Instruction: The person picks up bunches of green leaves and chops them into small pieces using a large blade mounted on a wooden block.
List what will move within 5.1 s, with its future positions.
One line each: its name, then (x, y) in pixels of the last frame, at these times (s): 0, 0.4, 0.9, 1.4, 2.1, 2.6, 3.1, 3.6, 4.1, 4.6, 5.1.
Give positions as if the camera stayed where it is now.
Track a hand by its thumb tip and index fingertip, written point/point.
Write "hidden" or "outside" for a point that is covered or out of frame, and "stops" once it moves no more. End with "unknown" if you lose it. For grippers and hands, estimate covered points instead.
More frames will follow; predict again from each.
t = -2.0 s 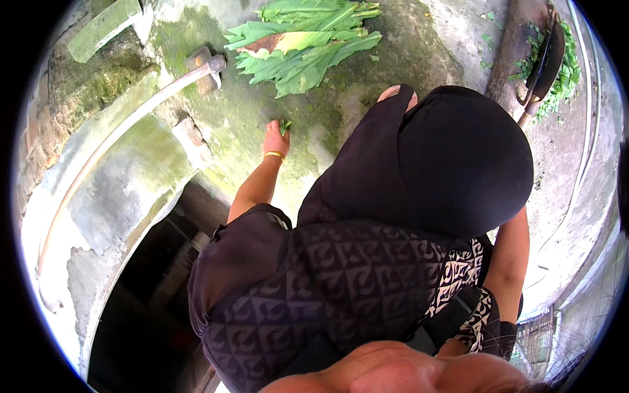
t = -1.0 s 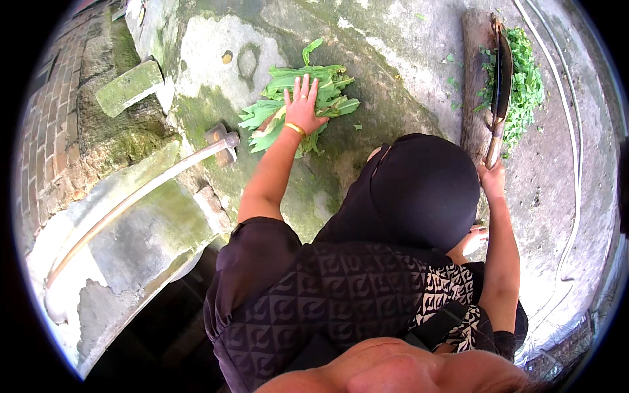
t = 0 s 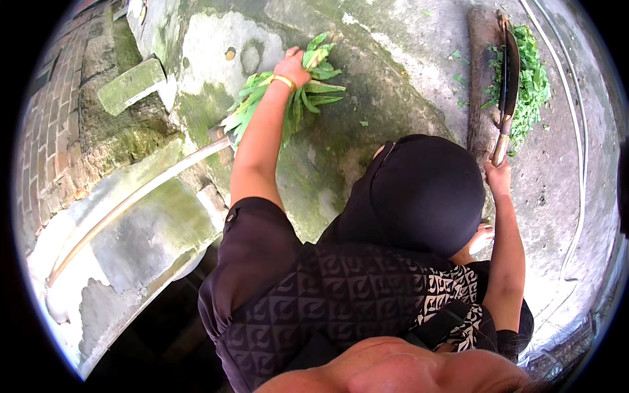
bunch of long green leaves: (287, 90) (304, 83) (301, 123) (303, 126) (371, 84) (458, 105) (441, 83) (435, 81) (433, 84) (432, 90) (430, 81)
large pivoting blade with wooden handle: (509, 90) (507, 96) (507, 93) (507, 92) (504, 95) (528, 114) (528, 114) (521, 100) (518, 103) (570, 94) (535, 100)
left hand: (304, 74)/(301, 56) (324, 67)/(321, 50) (327, 125)/(331, 101) (329, 121)/(328, 105) (405, 80)/(398, 49) (494, 135)/(510, 100) (481, 96)/(486, 71) (476, 85)/(476, 58) (476, 85)/(478, 61) (478, 97)/(481, 75) (477, 86)/(479, 63)
right hand: (486, 161)/(489, 158) (485, 164)/(489, 162) (486, 163)/(488, 160) (486, 161)/(488, 157) (485, 151)/(506, 136) (529, 106)/(507, 81) (516, 103)/(514, 86) (506, 157)/(516, 145) (503, 170)/(509, 159) (576, 132)/(572, 128) (528, 171)/(531, 163)

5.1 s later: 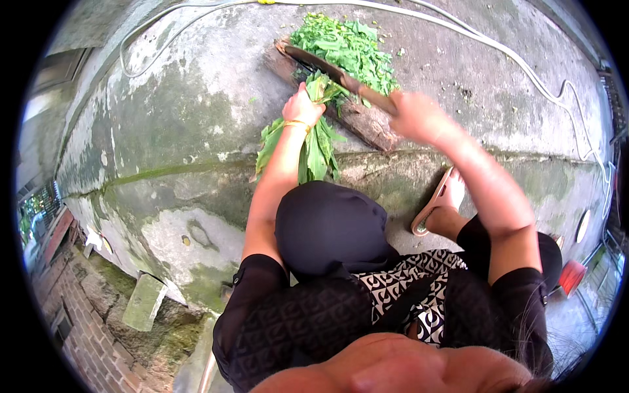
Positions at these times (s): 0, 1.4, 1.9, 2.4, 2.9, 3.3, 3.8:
bunch of long green leaves: (307, 133) (307, 124) (309, 126) (308, 119) (308, 121) (302, 121) (314, 126)
large pivoting blade with wooden handle: (336, 75) (325, 59) (340, 85) (347, 84) (340, 85) (332, 69) (320, 56)
left hand: (321, 107)/(306, 90) (318, 92)/(302, 78) (322, 95)/(304, 78) (321, 89)/(310, 79) (320, 90)/(308, 80) (318, 80)/(304, 74) (327, 82)/(304, 72)
right hand: (397, 117)/(396, 106) (385, 80)/(387, 71) (399, 134)/(398, 123) (401, 135)/(401, 124) (398, 137)/(398, 125) (392, 106)/(394, 96) (384, 87)/(390, 79)

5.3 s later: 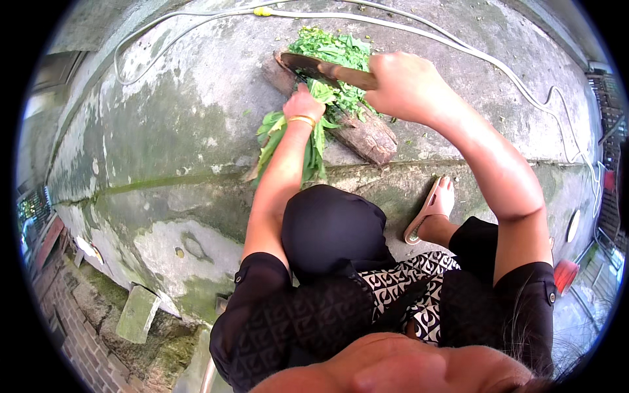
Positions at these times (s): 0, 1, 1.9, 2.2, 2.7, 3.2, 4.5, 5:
large pivoting blade with wooden handle: (322, 69) (336, 101) (343, 101) (319, 71) (331, 81) (337, 101) (325, 68) (330, 74)
right hand: (383, 97)/(389, 90) (389, 154)/(391, 137) (399, 151)/(394, 134) (385, 97)/(385, 90) (395, 118)/(394, 107) (392, 153)/(390, 141) (384, 99)/(365, 67) (390, 106)/(390, 97)

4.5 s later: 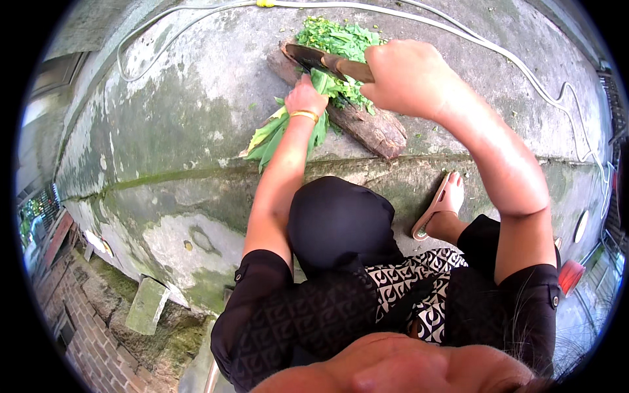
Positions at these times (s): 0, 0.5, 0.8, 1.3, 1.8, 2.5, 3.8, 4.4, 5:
bunch of long green leaves: (295, 120) (303, 123) (301, 116) (295, 118) (299, 117) (259, 114) (264, 184) (310, 114) (295, 114)
large pivoting blade with wooden handle: (328, 63) (334, 69) (350, 94) (336, 77) (341, 91) (344, 93) hidden (347, 90) (343, 98)
left hand: (324, 96)/(308, 82) (327, 96)/(312, 83) (325, 90)/(309, 79) (334, 89)/(307, 74) (335, 102)/(307, 77) (297, 91)/(294, 72) (148, 222)/(118, 156) (330, 104)/(310, 85) (323, 96)/(309, 82)
right hand: (391, 96)/(371, 61) (398, 102)/(398, 93) (402, 150)/(403, 137) (400, 120)/(400, 107) (402, 150)/(402, 133) (399, 149)/(400, 136) (394, 149)/(395, 136) (407, 138)/(408, 126) (397, 153)/(398, 142)

